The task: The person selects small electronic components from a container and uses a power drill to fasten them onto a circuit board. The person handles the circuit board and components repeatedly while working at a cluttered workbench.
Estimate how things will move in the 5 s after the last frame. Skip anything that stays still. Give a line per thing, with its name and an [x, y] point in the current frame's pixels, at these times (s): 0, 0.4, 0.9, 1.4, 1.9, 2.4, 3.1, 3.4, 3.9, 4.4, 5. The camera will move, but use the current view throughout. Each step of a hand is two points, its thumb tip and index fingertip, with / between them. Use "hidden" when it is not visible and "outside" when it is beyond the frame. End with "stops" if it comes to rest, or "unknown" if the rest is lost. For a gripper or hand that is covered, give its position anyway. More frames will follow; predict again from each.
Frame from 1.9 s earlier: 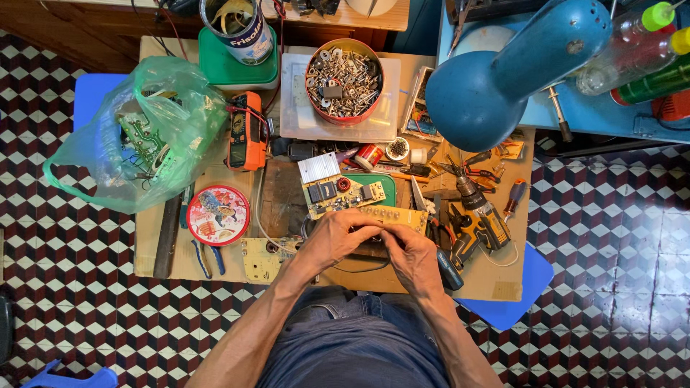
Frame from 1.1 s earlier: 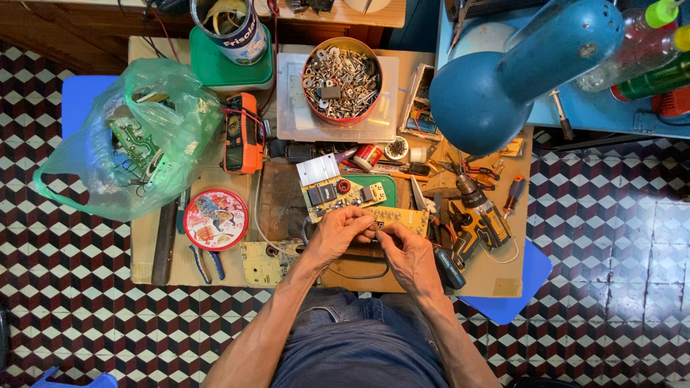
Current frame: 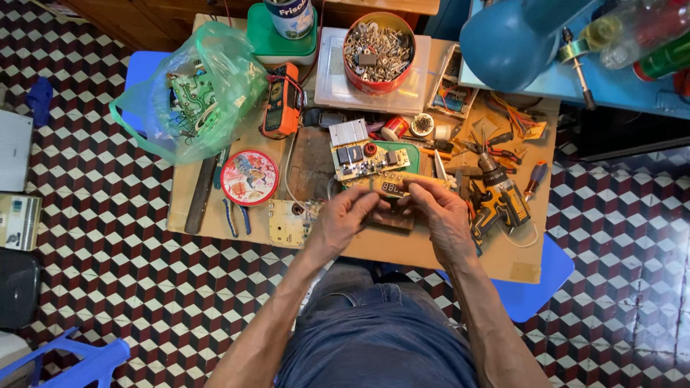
grey power cable: [289, 194] [308, 182] [208, 137] [203, 40] [329, 17] [253, 53] [512, 132] [539, 135] [545, 137] [421, 107] [422, 107]
left hand: [371, 199]/[381, 197] [285, 140]/[303, 131] [58, 9]/outside unknown
right hand: [413, 189]/[403, 181] [313, 217]/[311, 207] [259, 167]/[257, 162] [295, 75]/[299, 104] outside/[263, 33] [268, 173]/[284, 147] [526, 193]/[518, 187] [537, 168]/[535, 165] [408, 112]/[410, 109] [417, 108]/[410, 115] [405, 108]/[396, 118]

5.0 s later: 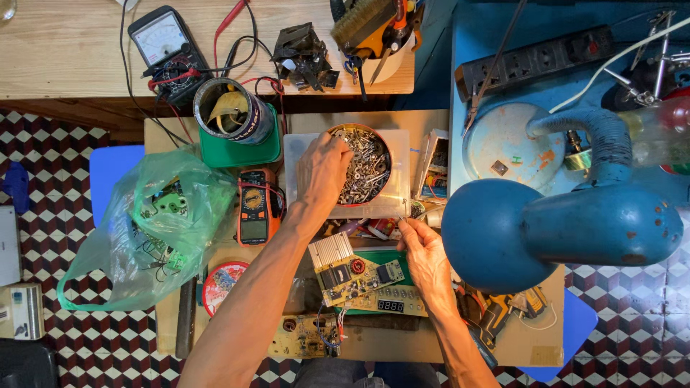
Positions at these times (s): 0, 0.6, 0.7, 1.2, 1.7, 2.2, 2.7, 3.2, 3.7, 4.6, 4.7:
grey power cable: [420, 213] [422, 211] [422, 214] [422, 214] [426, 213] [427, 212] [429, 210] [431, 211] stops
left hand: [351, 154]/[344, 153] [371, 188]/[355, 121] [369, 181]/[359, 137] [362, 170]/[355, 139] [362, 177]/[356, 138] [361, 198]/[357, 144] [355, 185]/[356, 143] [349, 185]/[353, 178] [352, 186]/[353, 165] [357, 175]/[353, 173] [359, 173]/[354, 169]
right hand: [402, 223]/[393, 226] [400, 225]/[393, 226] [399, 225]/[392, 227] [401, 229]/[394, 230] [401, 235]/[394, 235] [402, 238]/[395, 240] [403, 238]/[396, 243] [405, 241]/[398, 246] [405, 242]/[397, 250] [410, 245]/[403, 255] [411, 245]/[405, 256]

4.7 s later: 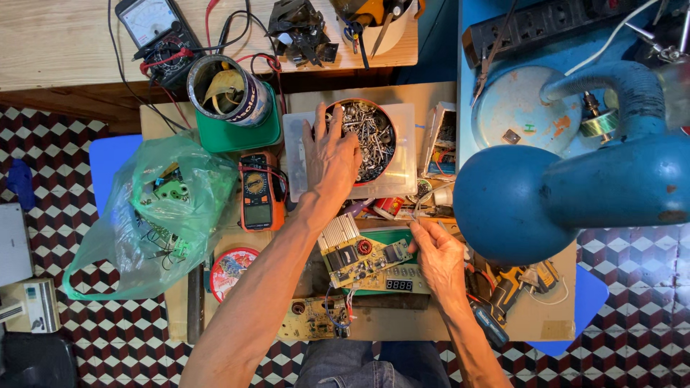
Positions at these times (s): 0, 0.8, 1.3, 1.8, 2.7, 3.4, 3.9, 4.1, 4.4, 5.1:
grey power cable: [438, 191] [444, 228] [567, 243] [563, 235] [559, 240] [524, 202] [506, 187] [505, 187] [506, 190] [500, 198]
left hand: [358, 153]/[352, 150] [373, 228]/[376, 226] [391, 273]/[399, 269] [413, 269]/[420, 266] [428, 282]/[437, 274] [382, 293]/[386, 279] [385, 262]/[373, 246] [392, 260]/[378, 239] [391, 258]/[380, 243] [393, 256]/[381, 244]
right hand: [414, 225]/[407, 237] [440, 251]/[426, 243] [442, 277]/[438, 275] [431, 279]/[428, 276] [447, 286]/[444, 273] [427, 256]/[429, 252] [411, 241]/[415, 240] [411, 241]/[415, 241] [410, 244]/[413, 239] [404, 255]/[406, 250]

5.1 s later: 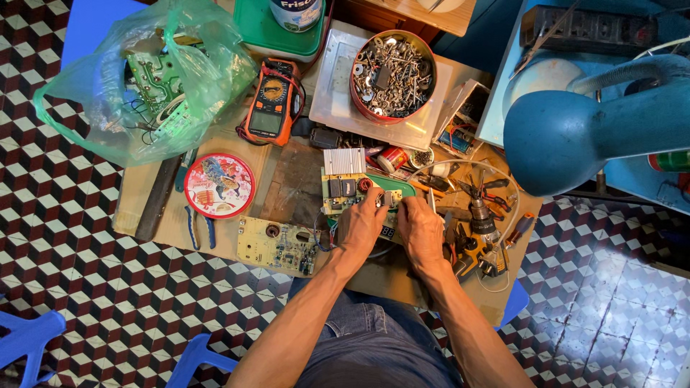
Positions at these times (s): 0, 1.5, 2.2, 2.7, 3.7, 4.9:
grey power cable: [500, 172] [497, 169] [494, 169] [495, 168] [514, 193] [477, 183]
yellow and black cordless drill: [487, 246] [487, 246] [487, 246] [487, 246] [487, 246] [574, 337]
circuit board with silver heatsink: [353, 188] [355, 188] [353, 188] [354, 188] [366, 191] [366, 191]
left hand: [387, 208]/[381, 193] [389, 210]/[382, 196] [387, 210]/[382, 196] [388, 211]/[381, 194] [430, 244]/[428, 236] [407, 213]/[408, 211]
right hand: [400, 207]/[403, 203] [403, 209]/[405, 203] [401, 207]/[405, 208] [402, 207]/[406, 206] [435, 238]/[427, 242] [539, 367]/[572, 367]

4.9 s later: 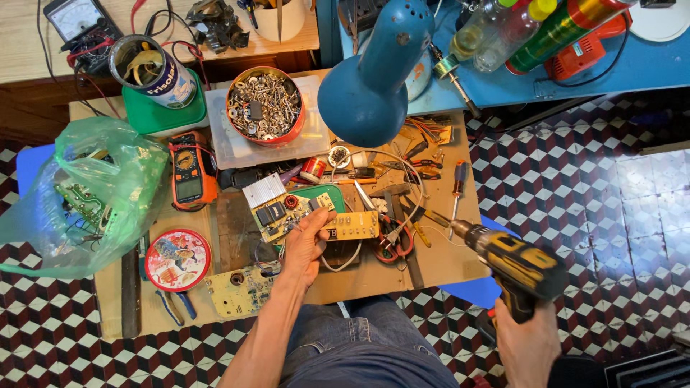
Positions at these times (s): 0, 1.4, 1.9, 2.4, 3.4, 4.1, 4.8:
yellow and black cordless drill: [515, 262] [431, 241] [421, 235] [389, 216] [366, 201] [360, 188] [362, 188]
circuit board with silver heatsink: [282, 209] [282, 209] [279, 213] [274, 217] [272, 219] [267, 220] [264, 221]
left hand: [321, 215]/[325, 213] [299, 212]/[309, 218] [309, 215]/[321, 213] [317, 220]/[310, 205] stops
right hand: [499, 304]/[529, 291] [416, 273]/[418, 269] [402, 262]/[407, 256] [374, 242]/[384, 240] [348, 233]/[359, 216] [342, 220]/[355, 215] [346, 222]/[360, 219]

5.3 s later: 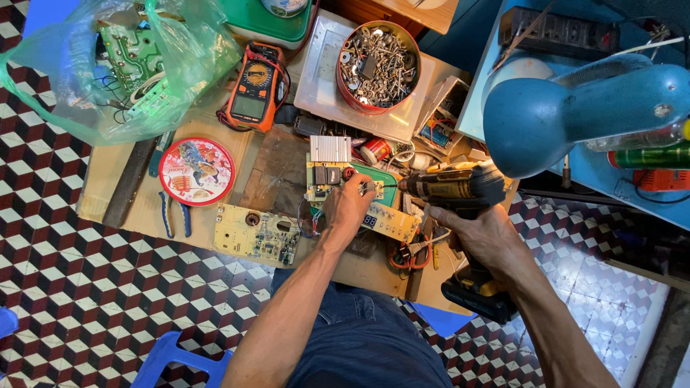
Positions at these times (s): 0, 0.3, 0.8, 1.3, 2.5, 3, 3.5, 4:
grey power cable: [431, 157] [431, 157] [431, 157] [431, 157] [431, 157] [431, 157] [431, 157] [470, 174]
yellow and black cordless drill: [458, 186] [459, 187] [461, 195] [467, 200] [513, 286] [513, 254] [478, 226] [483, 238]
circuit board with silver heatsink: [336, 176] [336, 175] [335, 174] [339, 174] [399, 196] stops
left hand: [373, 195]/[368, 183] [373, 194]/[368, 182] [373, 193]/[373, 177] [380, 191]/[383, 184] [367, 105]/[371, 103] [353, 169]/[357, 161] [339, 176]/[353, 170] [364, 235]/[364, 224]
right hand: [433, 215]/[440, 213] [433, 215]/[440, 212] [435, 218]/[439, 208] [433, 219]/[438, 202] [484, 288]/[480, 278] [489, 251]/[482, 241] [436, 243]/[442, 237] [383, 237]/[377, 232]

